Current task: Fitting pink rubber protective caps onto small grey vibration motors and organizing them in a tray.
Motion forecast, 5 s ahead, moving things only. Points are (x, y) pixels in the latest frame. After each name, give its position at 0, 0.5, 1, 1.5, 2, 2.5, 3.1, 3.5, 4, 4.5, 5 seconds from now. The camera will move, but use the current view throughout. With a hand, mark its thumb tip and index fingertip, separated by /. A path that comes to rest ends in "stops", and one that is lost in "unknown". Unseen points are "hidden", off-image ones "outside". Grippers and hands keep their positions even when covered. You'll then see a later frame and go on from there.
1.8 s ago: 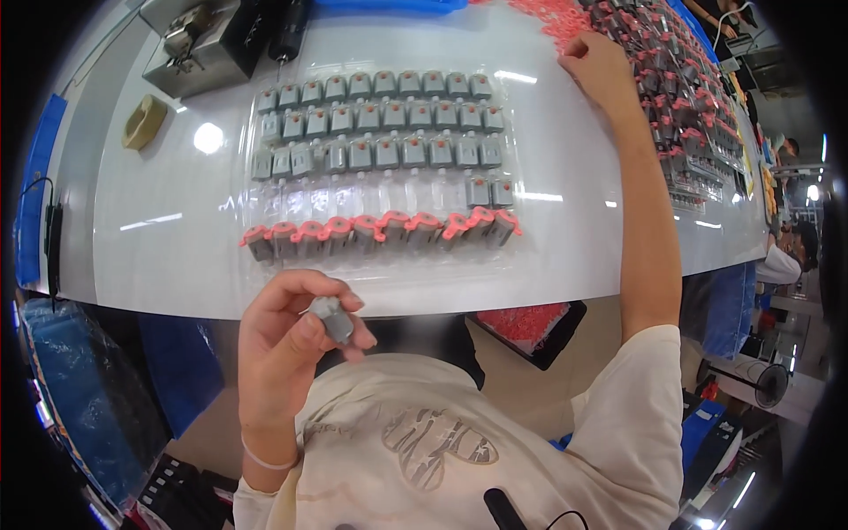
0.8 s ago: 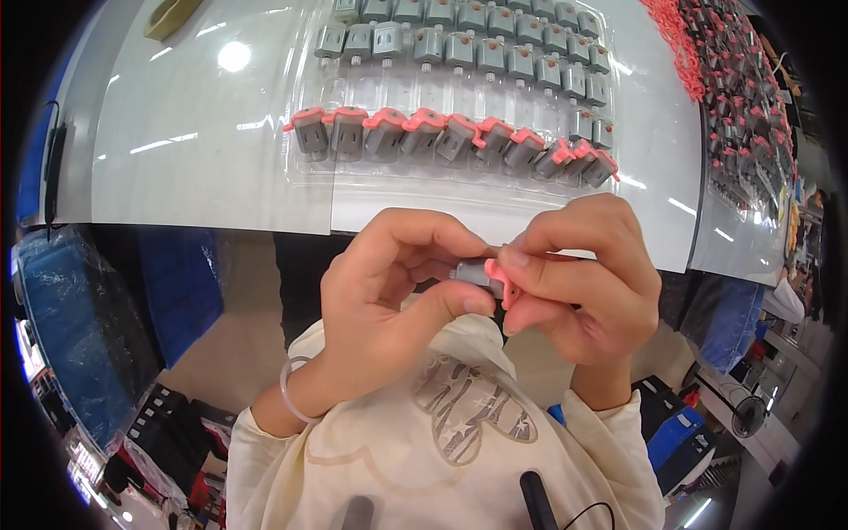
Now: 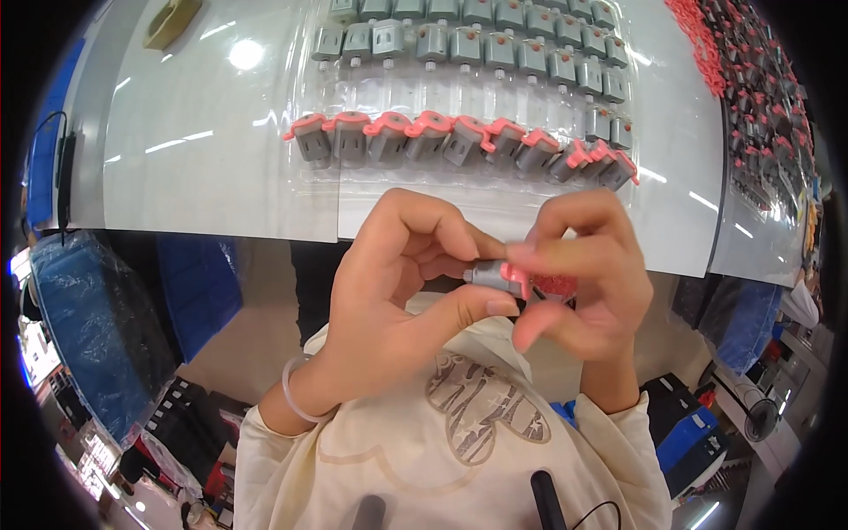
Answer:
small grey motor: (488, 276) (580, 115) (567, 111) stops
small grey motor: (598, 125) (598, 125) (598, 125) (595, 118) (608, 111) (563, 167) (488, 253) (484, 251) (494, 267) (478, 298) (491, 314)
pink rubber cap: (515, 278) (580, 96) (568, 94) stops
pink rubber cap: hidden hidden hidden hidden hidden hidden hidden (696, 1) (583, 229) (497, 292) (512, 319)
left hand: (497, 305)/(462, 254) (409, 243)/(406, 203) (421, 242)/(421, 215) (438, 249)/(441, 227) (446, 250)/(451, 231) (526, 305)/(559, 223) (496, 285)/(501, 217) (495, 287)/(495, 218) (486, 303)/(476, 223) (483, 332)/(475, 272) (512, 339)/(486, 283)
right hand: (506, 328)/(516, 261) (599, 119)/(591, 80) (621, 134)/(615, 100) (602, 134)/(601, 102) (605, 129)/(608, 92) (579, 342)/(583, 327) (674, 2)/outside (691, 3)/outside (598, 235)/(620, 176) (496, 360)/(512, 299) (504, 346)/(528, 322)

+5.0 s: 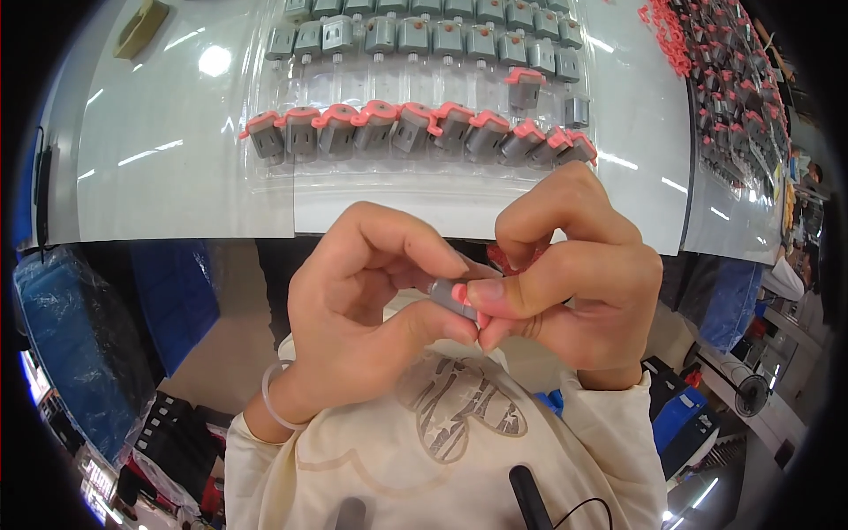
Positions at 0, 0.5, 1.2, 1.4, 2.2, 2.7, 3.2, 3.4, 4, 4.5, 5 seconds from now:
small grey motor: (450, 298) (478, 276) (552, 102) stops
small grey motor: (576, 111) (576, 111) (576, 111) (576, 111) (582, 104) (518, 212) (428, 231) (410, 220) (434, 262) (430, 247) (436, 252)
pink rubber cap: (472, 302) (502, 281) (550, 86) (557, 82) stops
pink rubber cap: hidden hidden hidden hidden outside outside outside (584, 17) (417, 259) (420, 251) (438, 266)
left hand: (471, 322)/(438, 264) (506, 319)/(447, 189) (391, 253)/(384, 183) (395, 249)/(396, 192) (447, 261)/(462, 234) (504, 261)/(506, 201) (424, 267)/(443, 223) (405, 248)/(424, 206) (435, 275)/(439, 229) (430, 266)/(435, 217) (437, 274)/(439, 227)
right hand: (464, 329)/(485, 302) (497, 344)/(502, 260) (578, 105)/(571, 76) (598, 116)/(593, 86) (595, 117)/(599, 88) (568, 228)/(561, 162) outside (595, 19)/(584, 16) (459, 284)/(458, 244) (455, 258)/(456, 223) (462, 271)/(450, 243)

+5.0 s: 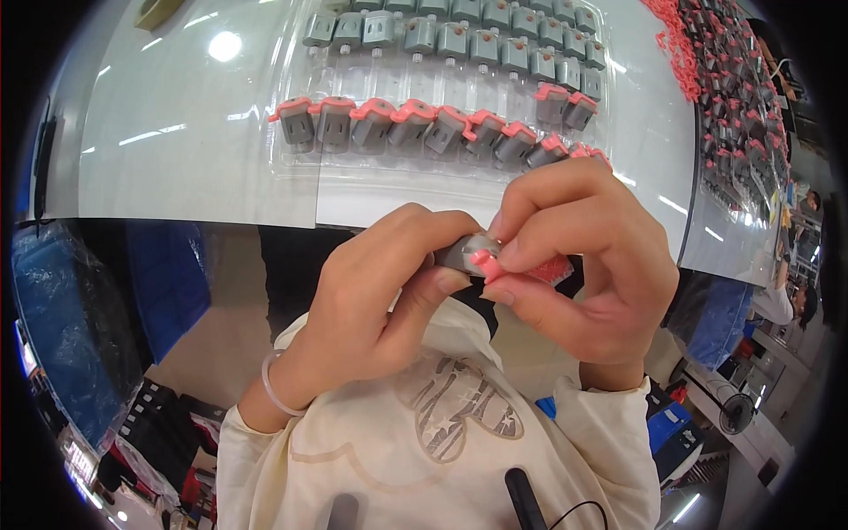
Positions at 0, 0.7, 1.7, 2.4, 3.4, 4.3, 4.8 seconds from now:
small grey motor: (464, 253) (475, 264) (460, 263) (503, 302) (598, 130) stops
pink rubber cap: (488, 265) (498, 271) (481, 264) (504, 318) (606, 116) stops
left hand: (461, 275)/(467, 229) (465, 280)/(472, 241) (465, 281)/(469, 235) (483, 307)/(501, 268) (317, 40)/outside (403, 28)/(356, 24) outside/(229, 19)
right hand: (491, 273)/(490, 245) (517, 293)/(552, 253) (468, 306)/(498, 240) (483, 356)/(508, 284) (622, 149)/(623, 123) (649, 184)/(651, 158) (651, 181)/(653, 159)

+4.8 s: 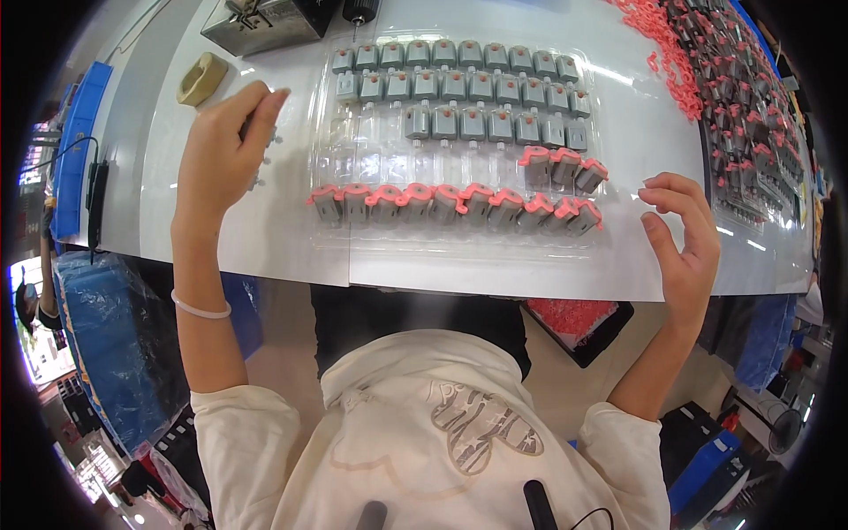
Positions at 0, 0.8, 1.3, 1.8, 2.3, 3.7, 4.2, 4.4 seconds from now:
small grey motor: (328, 149) (328, 149) (328, 149) (328, 149) (328, 149) (328, 149) (225, 213) (231, 207)
small grey motor: (348, 148) (348, 148) (348, 148) (348, 148) (348, 148) (348, 148) (239, 195) (248, 192)
pink rubber cap: hidden hidden hidden hidden hidden (658, 160) (648, 203) (645, 200)
left hand: (280, 91)/(263, 114) (474, 102)/(415, 112) (461, 87)/(402, 104) (539, 133)/(504, 119) (503, 150)/(478, 137) (272, 150)/(263, 160) (288, 192)/(263, 169) (293, 191)/(270, 167)
right hand: (649, 219)/(648, 196) (648, 249)/(648, 229) (643, 244)/(641, 231) (646, 241)/(645, 231) (651, 237)/(650, 226) (662, 166)/(662, 156) (655, 209)/(658, 200) (651, 209)/(654, 202)

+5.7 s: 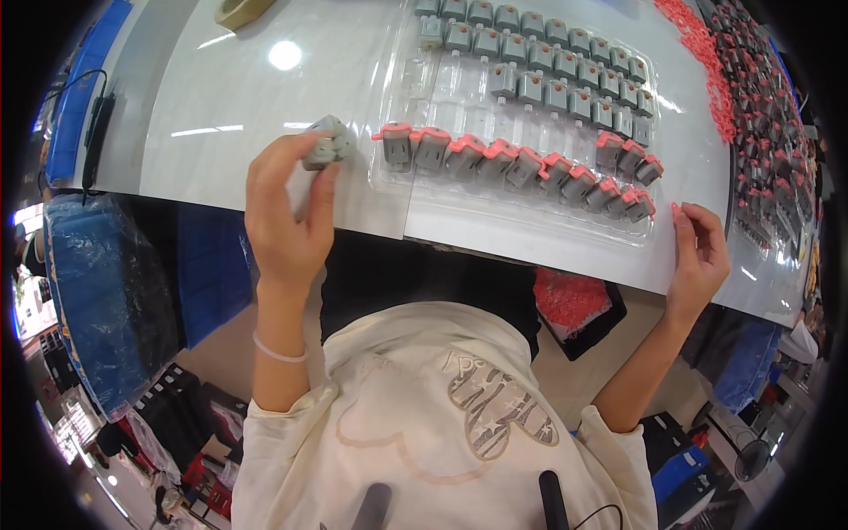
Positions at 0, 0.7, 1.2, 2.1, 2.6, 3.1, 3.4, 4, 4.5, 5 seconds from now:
small grey motor: (319, 151) (496, 279) (497, 295) (586, 145) stops
small grey motor: hidden (348, 156) (348, 156) (335, 150) (304, 157) (291, 168) (274, 165) (464, 250) (477, 312) (488, 287)
pink rubber cap: (676, 208) (516, 275) (514, 295) (593, 131) stops
pink rubber cap: hidden hidden hidden hidden hidden hidden (722, 102) (570, 257) (565, 274) (540, 288)
left hand: (321, 162)/(307, 134) (482, 289)/(499, 237) (511, 323)/(479, 263) (329, 166)/(328, 128) (301, 160)/(305, 143) (301, 169)/(290, 153) (277, 166)/(264, 149) (446, 270)/(455, 216) (486, 359)/(492, 307) (480, 326)/(490, 267)
right hand: (683, 217)/(685, 210) (514, 309)/(532, 273) (506, 326)/(524, 295) (607, 149)/(605, 121) (613, 142)/(614, 122) (718, 109)/(715, 97) (721, 103)/(723, 102) (571, 273)/(583, 244) (556, 294)/(575, 266) (538, 310)/(550, 283)

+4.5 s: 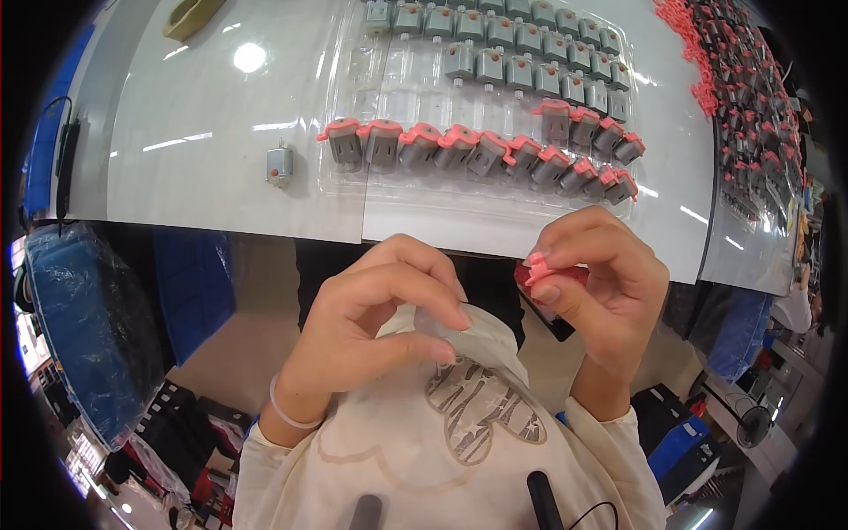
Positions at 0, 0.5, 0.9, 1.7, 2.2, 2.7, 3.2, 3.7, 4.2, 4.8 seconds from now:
small grey motor: (439, 319) (448, 292) (444, 299) (471, 294) (458, 310) (459, 327) (474, 310) (474, 324) (454, 311) (490, 228)
pink rubber cap: (537, 269) (508, 286) (467, 296) (499, 294) (497, 315) (495, 333) (502, 302) (497, 322) (461, 304) (519, 104)
left hand: (456, 365)/(458, 310) (446, 332)/(452, 266) (451, 324)/(452, 267) (500, 348)/(435, 260) (468, 335)/(433, 274) (463, 347)/(447, 295) (476, 333)/(463, 283) (488, 357)/(450, 291) (438, 334)/(413, 231) (289, 190)/(280, 162)
right hand: (528, 291)/(547, 260) (508, 311)/(519, 281) (475, 321)/(486, 291) (485, 341)/(509, 291) (496, 334)/(497, 323) (502, 365)/(494, 360) (497, 324)/(509, 298) (492, 350)/(503, 327) (470, 346)/(479, 279) (533, 124)/(544, 105)

